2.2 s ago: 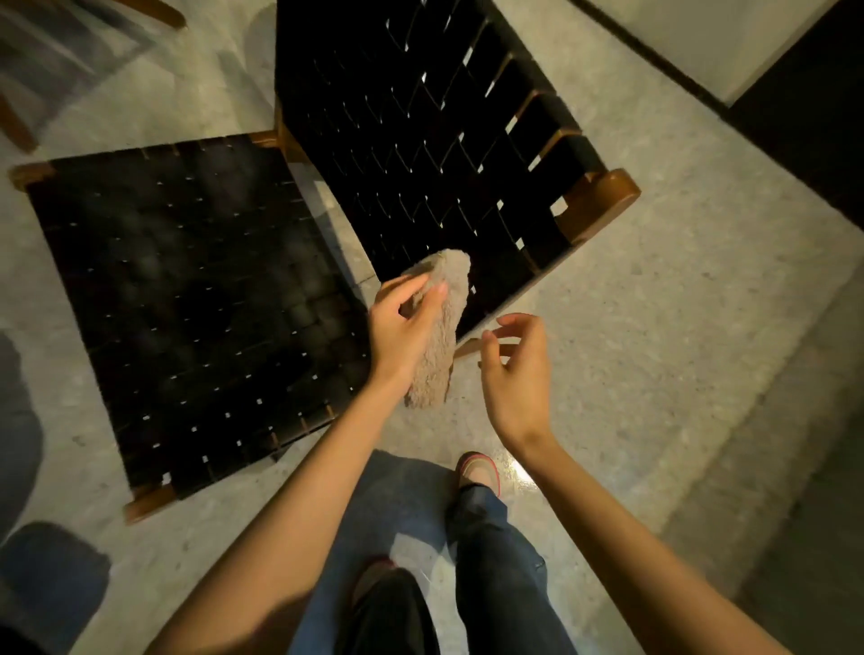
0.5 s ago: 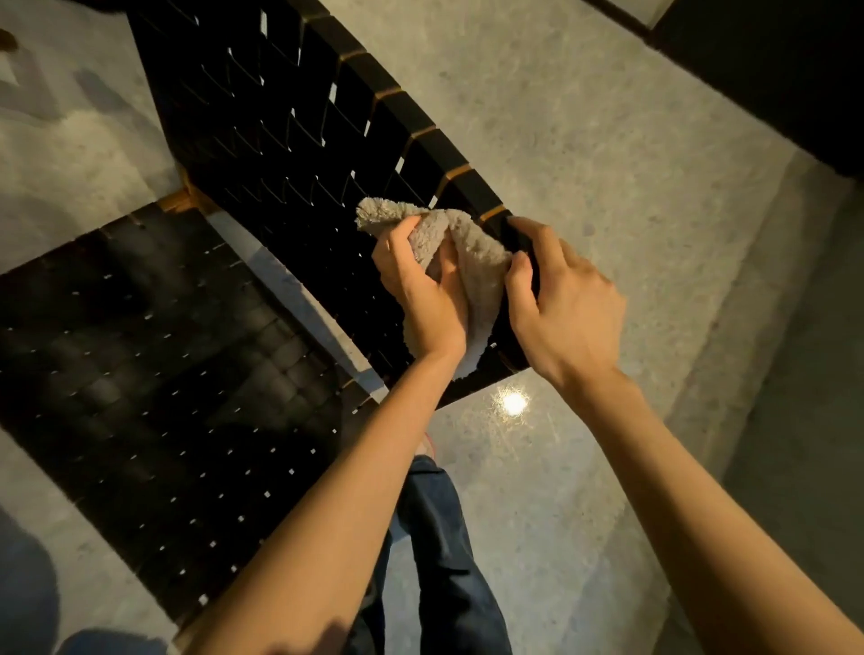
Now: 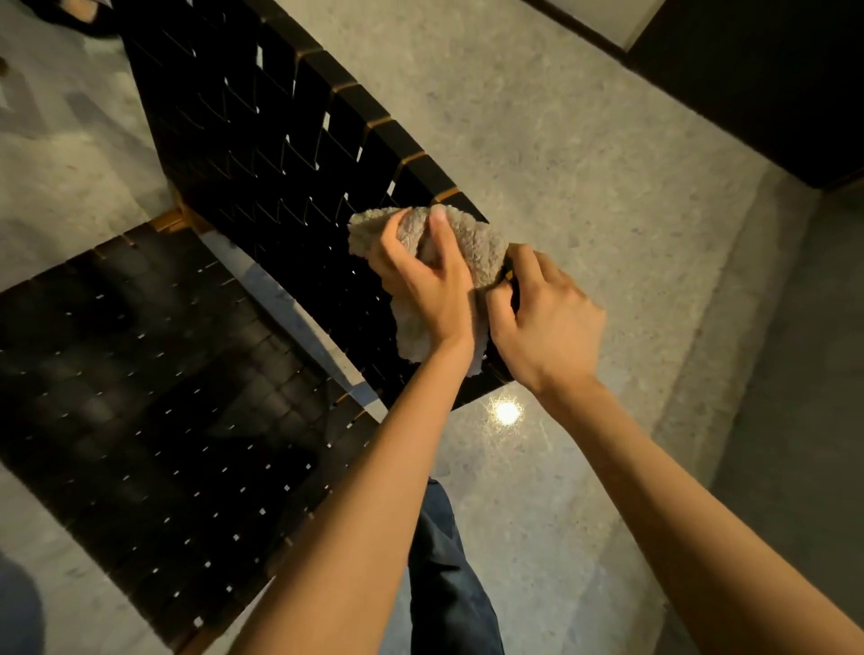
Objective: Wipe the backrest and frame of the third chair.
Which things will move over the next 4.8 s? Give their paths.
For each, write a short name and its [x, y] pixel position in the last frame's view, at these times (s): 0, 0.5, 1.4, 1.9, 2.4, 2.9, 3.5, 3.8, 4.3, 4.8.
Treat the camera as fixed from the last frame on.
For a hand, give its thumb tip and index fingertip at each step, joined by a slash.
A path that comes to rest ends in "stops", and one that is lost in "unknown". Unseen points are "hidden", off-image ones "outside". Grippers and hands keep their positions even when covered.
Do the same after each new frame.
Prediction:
grey fluffy cleaning cloth: [435, 257] [410, 279] [403, 256] [359, 245] [393, 184] [430, 260] [488, 301] [436, 222] [488, 304] [504, 326]
left hand: [446, 220]/[408, 216] [405, 267]/[376, 258] [386, 221]/[376, 225] [356, 216]/[341, 211] [397, 138]/[387, 137] [435, 211]/[419, 205] [556, 275]/[562, 237] [476, 183]/[484, 153] [574, 282]/[579, 258] [566, 255]/[556, 236]
right hand: [503, 280]/[501, 265] [502, 281]/[495, 241] [503, 280]/[495, 246] [505, 277]/[494, 245] [505, 277]/[492, 242] [513, 278]/[500, 232] [543, 340]/[564, 303] [530, 340]/[551, 311] [566, 377]/[587, 332] [628, 437]/[631, 390]

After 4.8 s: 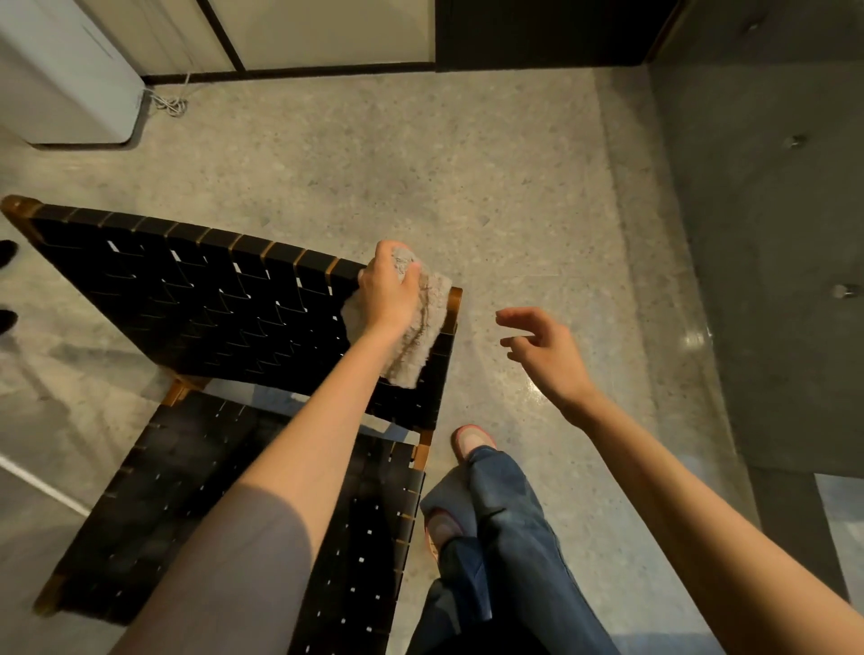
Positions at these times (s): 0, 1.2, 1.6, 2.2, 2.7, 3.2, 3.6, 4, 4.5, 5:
grey fluffy cleaning cloth: [409, 321] [513, 213] [460, 224] [400, 241] [420, 220] [420, 307] [402, 338] [385, 288] [393, 331] [402, 299]
left hand: [413, 259]/[404, 251] [485, 239]/[472, 244] [443, 263]/[432, 275] [427, 281]/[418, 292] [448, 247]/[458, 255] [451, 328]/[454, 341] [434, 360]/[450, 383] [430, 327]/[450, 333] [449, 334]/[449, 324] [451, 333]/[448, 322]
right hand: [511, 340]/[497, 312] [504, 170]/[498, 173] [434, 210]/[422, 211] [380, 245]/[373, 253] [396, 232]/[394, 239] [401, 312]/[399, 318] [386, 338]/[377, 347] [376, 282]/[361, 285] [424, 335]/[421, 338] [419, 299]/[417, 307]

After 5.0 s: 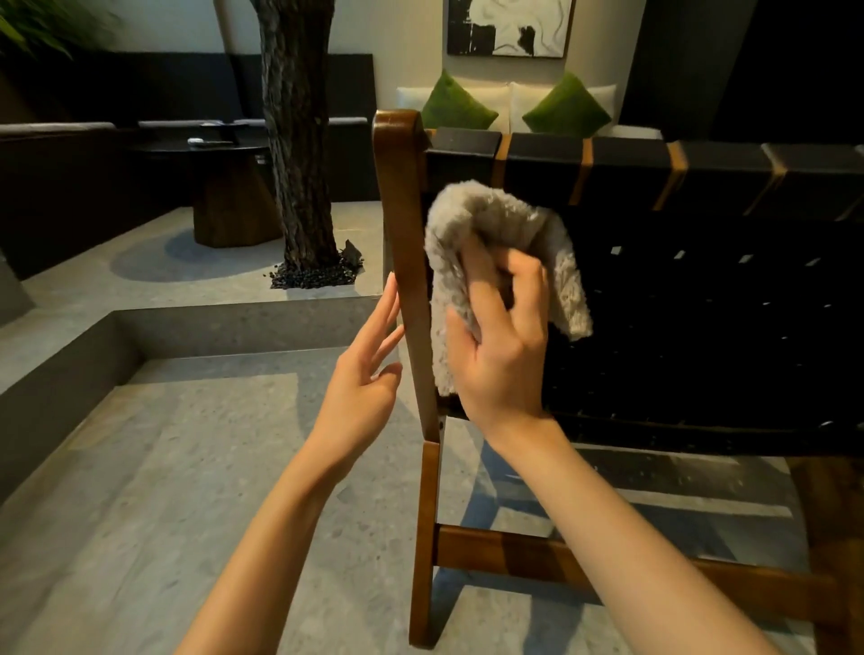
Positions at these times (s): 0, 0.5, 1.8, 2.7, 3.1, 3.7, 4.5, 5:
grey fluffy cleaning cloth: [497, 243] [429, 251] [432, 353] [437, 454] [427, 497] [427, 613] [475, 546] [532, 563]
left hand: [395, 372]/[399, 272] [374, 251]/[394, 239] [407, 368]/[389, 324] [416, 446]/[426, 445] [416, 484]/[413, 495] [409, 606]/[410, 608] [455, 534]/[457, 506] [515, 555]/[520, 516]
right hand: [463, 276]/[462, 237] [444, 243]/[426, 192] [429, 377]/[449, 341] [442, 449]/[446, 436] [436, 480]/[435, 460] [425, 598]/[420, 581] [467, 552]/[464, 506] [528, 561]/[526, 512]

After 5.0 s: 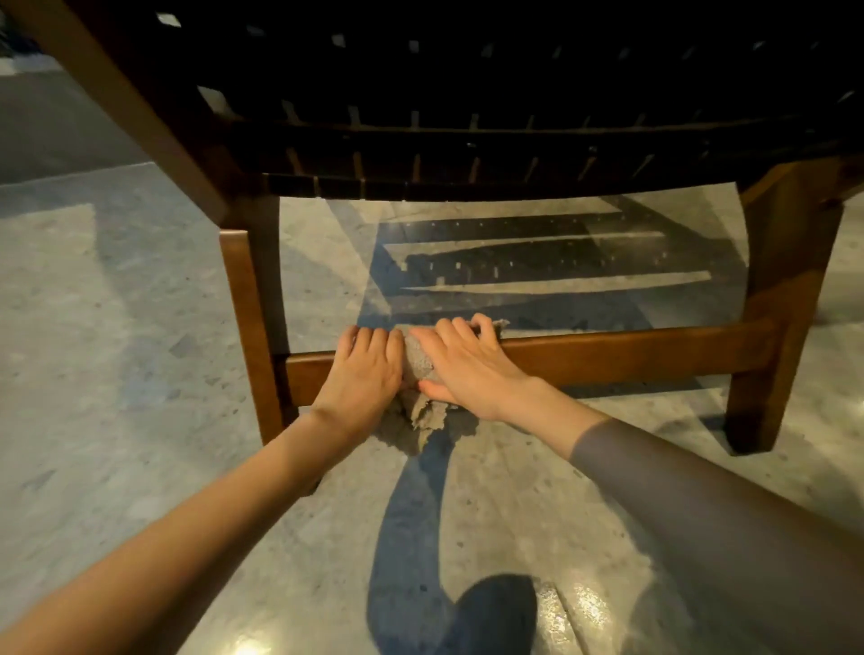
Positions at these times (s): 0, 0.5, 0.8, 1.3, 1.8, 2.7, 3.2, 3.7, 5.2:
grey fluffy cleaning cloth: [419, 378] [699, 360] [679, 359] [383, 378] [497, 356] [738, 341] [500, 364] [296, 377] hidden
left hand: [396, 373]/[399, 324] [686, 343]/[677, 317] [656, 360]/[659, 316] [368, 379]/[356, 325] [487, 361]/[471, 319] [569, 367]/[601, 323] [403, 380]/[417, 328] [271, 390]/[270, 330] unknown
right hand: [414, 376]/[408, 318] [691, 367]/[685, 313] [670, 360]/[682, 306] [387, 379]/[389, 328] [508, 361]/[494, 320] [723, 370]/[765, 351] [504, 395]/[512, 371] [309, 406]/[299, 367] unknown

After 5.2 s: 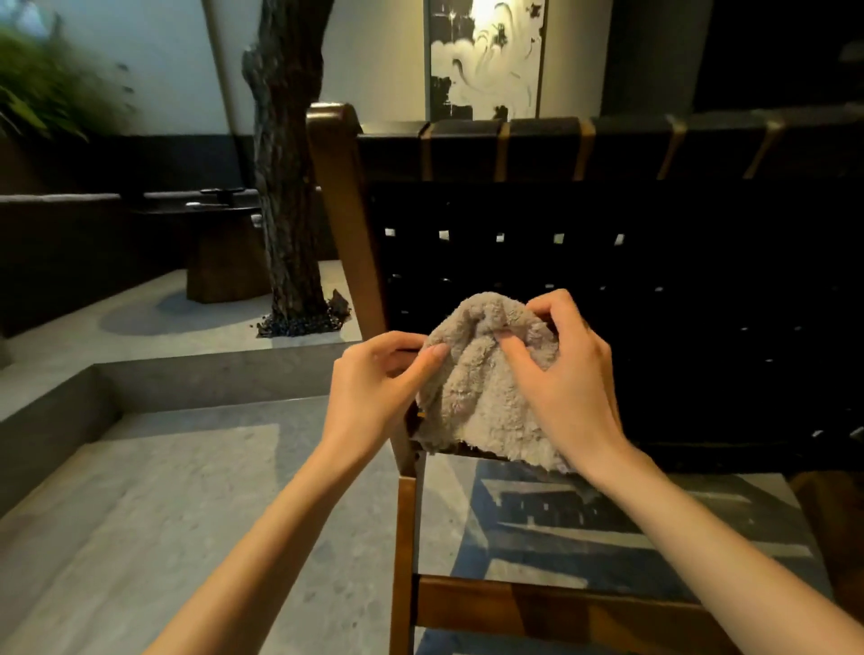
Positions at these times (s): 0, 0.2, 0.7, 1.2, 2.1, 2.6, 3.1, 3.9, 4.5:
grey fluffy cleaning cloth: [486, 378] [443, 313] [418, 254] [448, 350] [483, 304] [478, 253] [488, 416] [531, 372] [541, 281]
left hand: [445, 350]/[443, 344] [416, 325]/[430, 303] [358, 328]/[373, 281] [373, 414]/[372, 347] [377, 419]/[371, 343] [392, 395]/[389, 327] [399, 423]/[395, 350] [489, 365]/[507, 352] [475, 346]/[491, 297]
right hand: [505, 329]/[524, 323] [423, 317]/[448, 272] [413, 251]/[407, 222] [440, 381]/[425, 347] [470, 321]/[446, 293] [444, 279]/[427, 254] [477, 476]/[475, 454] [547, 377]/[525, 334] [567, 286]/[541, 252]

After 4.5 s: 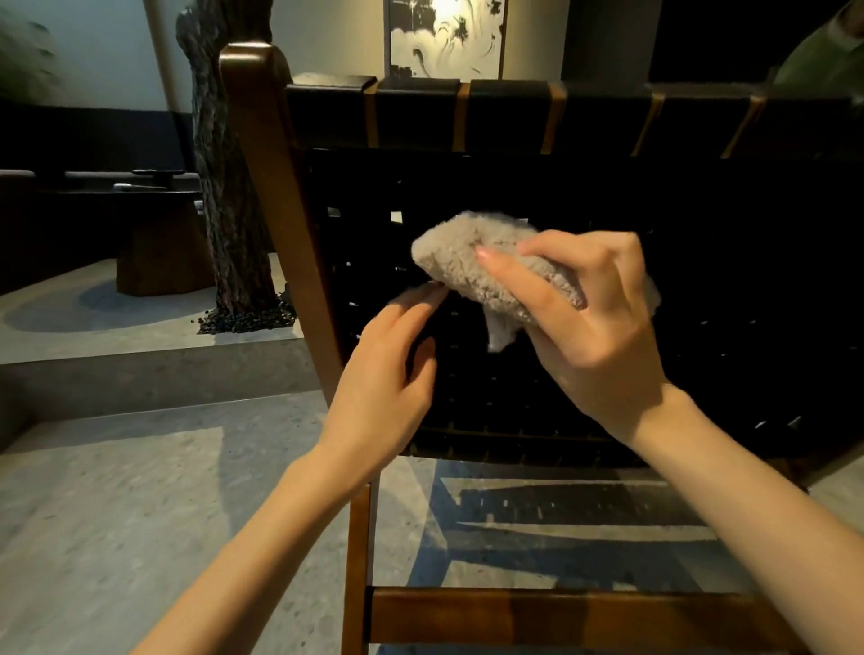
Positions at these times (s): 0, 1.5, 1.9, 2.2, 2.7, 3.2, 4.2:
grey fluffy cleaning cloth: [502, 267] [597, 349] [633, 249] [598, 357] [656, 375] [681, 287] [798, 235]
left hand: [431, 341]/[448, 287] [414, 396]/[455, 311] [496, 381]/[512, 296] [478, 392]/[492, 308] [509, 389]/[530, 302] [529, 375]/[553, 277] [589, 388]/[638, 293]
right hand: [531, 274]/[503, 234] [573, 351]/[542, 340] [577, 277]/[579, 239] [541, 408]/[539, 381] [636, 384]/[603, 375] [644, 306]/[632, 273] [733, 256]/[742, 233]

